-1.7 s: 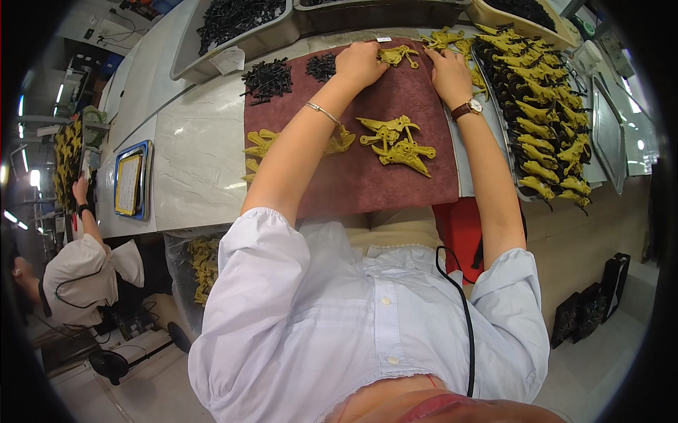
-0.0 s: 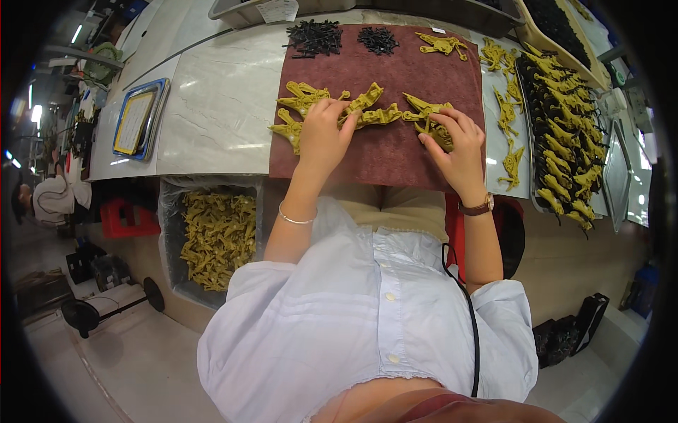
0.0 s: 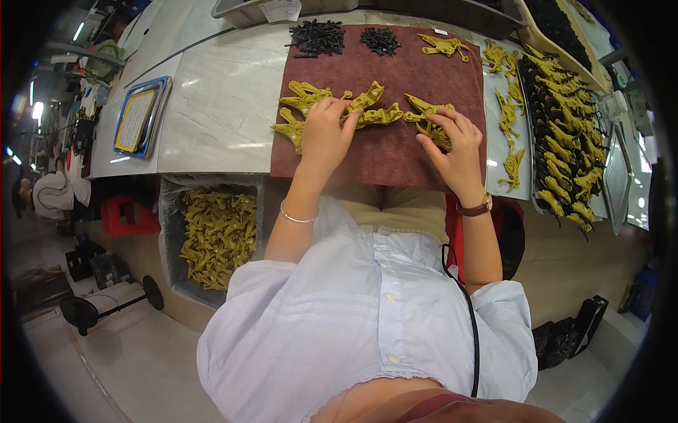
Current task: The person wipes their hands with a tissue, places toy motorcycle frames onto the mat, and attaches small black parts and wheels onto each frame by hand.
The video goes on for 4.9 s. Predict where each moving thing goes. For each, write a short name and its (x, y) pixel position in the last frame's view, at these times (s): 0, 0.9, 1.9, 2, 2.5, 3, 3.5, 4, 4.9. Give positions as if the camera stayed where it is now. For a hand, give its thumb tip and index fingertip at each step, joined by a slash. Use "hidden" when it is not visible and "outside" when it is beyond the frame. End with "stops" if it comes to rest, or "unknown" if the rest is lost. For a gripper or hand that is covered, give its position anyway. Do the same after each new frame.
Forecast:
yellow toy motorcycle frame: (366, 99) (369, 96) (359, 89) (371, 105) (372, 146) (373, 150) (382, 147) (389, 155) (454, 75)
yellow toy motorcycle frame: (380, 116) (377, 122) (371, 138) (383, 132) stops
yellow toy frame half: hidden hidden hidden hidden hidden hidden hidden (406, 146) (513, 97)
left hand: (355, 115)/(349, 105) (359, 110)/(353, 103) (343, 110)/(339, 95) (347, 117)/(348, 100) (354, 133)/(349, 107) (361, 138)/(358, 119) (369, 140)/(371, 122) (364, 134)/(374, 121) (436, 79)/(432, 75)
right hand: (423, 140)/(432, 119) (388, 135)/(390, 122) (393, 141)/(401, 124) (394, 141)/(403, 120) (402, 171)/(391, 155) (386, 179)/(383, 164) (396, 178)/(399, 152) (419, 171)/(419, 150) (490, 116)/(494, 99)

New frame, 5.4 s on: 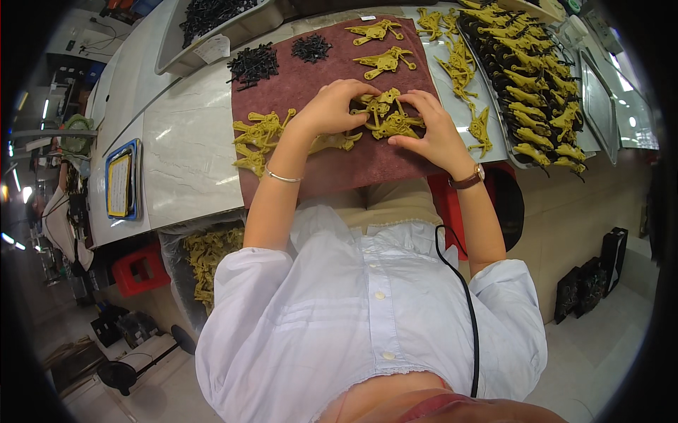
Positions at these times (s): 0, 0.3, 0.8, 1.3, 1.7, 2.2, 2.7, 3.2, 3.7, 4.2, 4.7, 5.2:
yellow toy motorcycle frame: (378, 104) (373, 97) (301, 98) (333, 158) (354, 167) (383, 163) (405, 97) (398, 99) stops
yellow toy motorcycle frame: (396, 125) (401, 128) (325, 111) (323, 113) (323, 113) (323, 113) (323, 113) (330, 114) (305, 115) (324, 121) (253, 79) (323, 140)
left hand: (365, 114)/(376, 95) (359, 111)/(364, 88) (285, 117)/(280, 97) (322, 160)/(320, 132) (342, 166)/(340, 139) (365, 145)/(371, 135) (404, 109)/(392, 93) (336, 149)/(330, 108) (311, 145)/(310, 131) (325, 143)/(323, 118) (273, 80)/(270, 68) (311, 142)/(328, 125)
right hand: (397, 130)/(403, 99) (408, 142)/(414, 119) (335, 116)/(340, 95) (370, 189)/(362, 178) (373, 198)/(369, 179) (464, 117)/(464, 97) (458, 114)/(464, 89) (410, 113)/(418, 89) (353, 158)/(343, 132) (352, 156)/(345, 130) (350, 156)/(341, 128) (356, 172)/(350, 151)

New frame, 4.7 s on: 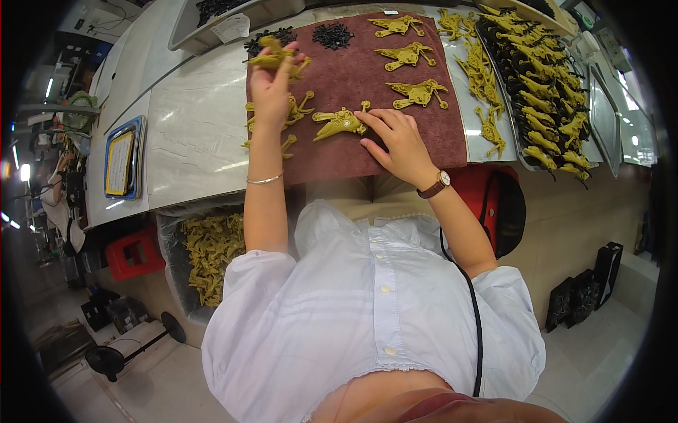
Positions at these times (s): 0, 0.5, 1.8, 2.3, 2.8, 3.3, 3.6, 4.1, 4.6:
yellow toy motorcycle frame: (275, 58) (346, 123) (383, 156) (424, 141) (423, 134) stops
yellow toy motorcycle frame: (341, 123) (341, 123) (341, 123) (341, 123) (355, 120) (370, 132) (384, 158) (345, 155) (346, 156)
yellow toy frame half: hidden hidden (421, 129) (486, 82) hidden hidden hidden hidden hidden
left hand: (297, 60)/(294, 49) (333, 124)/(351, 109) (375, 146)/(377, 131) (406, 140)/(399, 138) (365, 136)/(367, 111) (351, 144)/(354, 114) (367, 159)/(385, 139) (331, 149)/(331, 131) (331, 149)/(331, 132)
right hand: (367, 145)/(360, 115) (376, 158)/(373, 136) (434, 155)/(435, 138) (482, 107)/(486, 88) (437, 144)/(437, 125) (440, 135)/(436, 117) (396, 171)/(394, 162) (367, 183)/(360, 163) (372, 177)/(362, 163)

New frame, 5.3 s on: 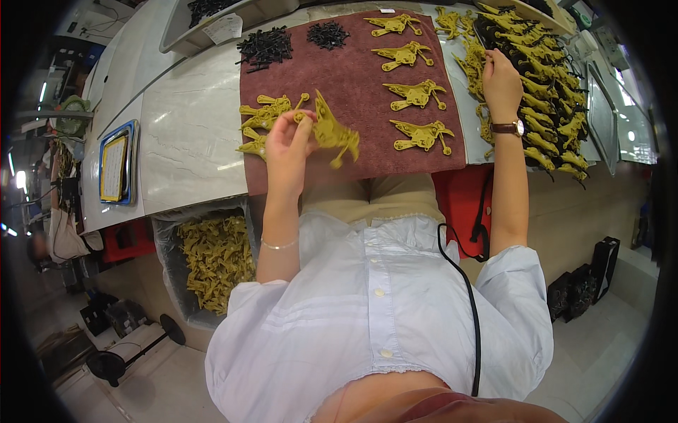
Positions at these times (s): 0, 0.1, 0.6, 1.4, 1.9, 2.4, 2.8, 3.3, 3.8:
yellow toy motorcycle frame: (334, 132) (337, 95) (341, 64) stops
yellow toy motorcycle frame: (272, 108) (272, 108) (272, 108) (289, 114) (281, 108) (307, 117) (319, 111) (343, 104) (343, 104)
yellow toy motorcycle frame: (258, 119) (258, 119) (258, 119) (246, 125) (239, 129) (220, 140) (219, 130) (219, 128) (260, 122)
left hand: (305, 120)/(308, 116) (311, 100)/(308, 94) (341, 71)/(322, 58) (297, 123)/(290, 107) (253, 123)/(246, 116) (239, 144)/(233, 136) (228, 145)/(221, 135) (224, 137)/(210, 126) (248, 149)/(247, 138)
right hand: (489, 58)/(490, 49) (486, 61)/(486, 52) (476, 66)/(480, 49) (385, 119)/(384, 99) (307, 116)/(306, 92) (344, 126)/(337, 117) (349, 131)/(345, 124) (371, 122)/(369, 117) (343, 144)/(337, 119)

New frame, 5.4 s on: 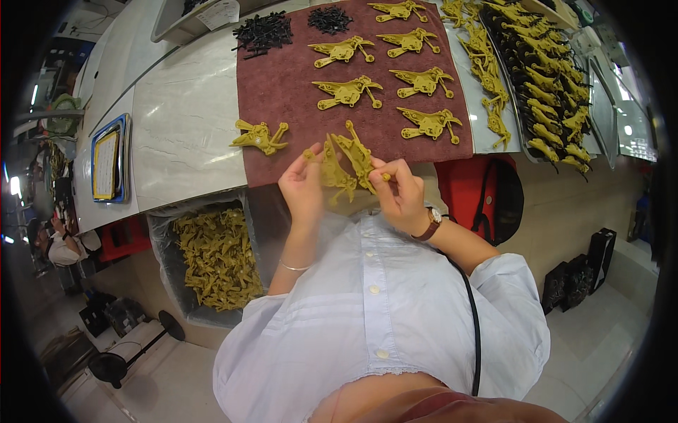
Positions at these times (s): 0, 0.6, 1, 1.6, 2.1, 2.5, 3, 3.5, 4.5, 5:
yellow toy motorcycle frame: (334, 169) (269, 67) (268, 74) stops
yellow toy motorcycle frame: (260, 136) (260, 136) (261, 139) (309, 163) (304, 168) (309, 169) (316, 164) (269, 133) (286, 133) (281, 131)
yellow toy frame half: (359, 158) (489, 52) (480, 52) hidden hidden hidden hidden hidden hidden hidden
left hand: (314, 156)/(319, 145) (247, 72)/(240, 70) (256, 135)/(252, 109) (293, 167)/(298, 149) (297, 172)/(267, 142) (285, 162)/(285, 143) (296, 162)/(307, 144) (250, 140)/(253, 125) (288, 144)/(279, 121) (283, 144)/(267, 120)
right hand: (368, 183)/(373, 177) (506, 65)/(505, 55) (487, 75)/(486, 53) (340, 169)/(325, 148) (339, 177)/(329, 165) (344, 187)/(337, 174) (345, 188)/(343, 180) (470, 52)/(473, 45) (296, 42)/(292, 25) (274, 46)/(272, 37)

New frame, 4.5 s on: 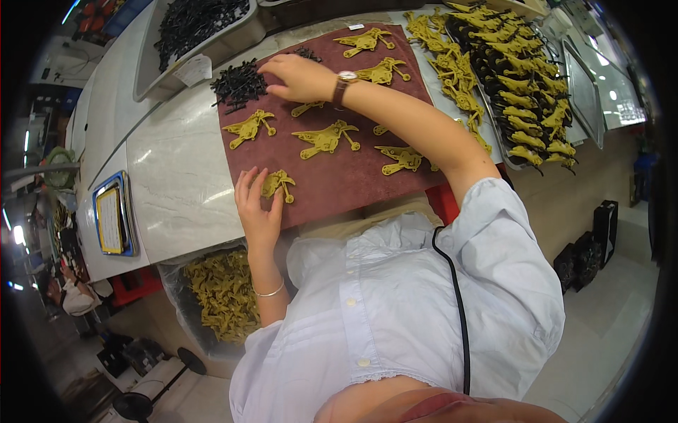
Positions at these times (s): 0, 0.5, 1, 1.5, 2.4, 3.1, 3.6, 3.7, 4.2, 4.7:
handful of small black parts: hidden (240, 79) (246, 79) (259, 71) (264, 115) hidden hidden hidden hidden hidden
small black plastic part: hidden hidden hidden hidden (259, 122) (222, 122) (256, 102) (257, 102) (260, 104) (251, 111)
right hand: (270, 91)/(263, 73) (251, 95)/(247, 85) (249, 84)/(252, 75) (254, 60)/(253, 66) (246, 106)/(246, 112) (261, 120)/(263, 126) (278, 140)/(252, 135) (279, 141)/(252, 133) (278, 142)/(252, 134) (282, 145)/(263, 136)

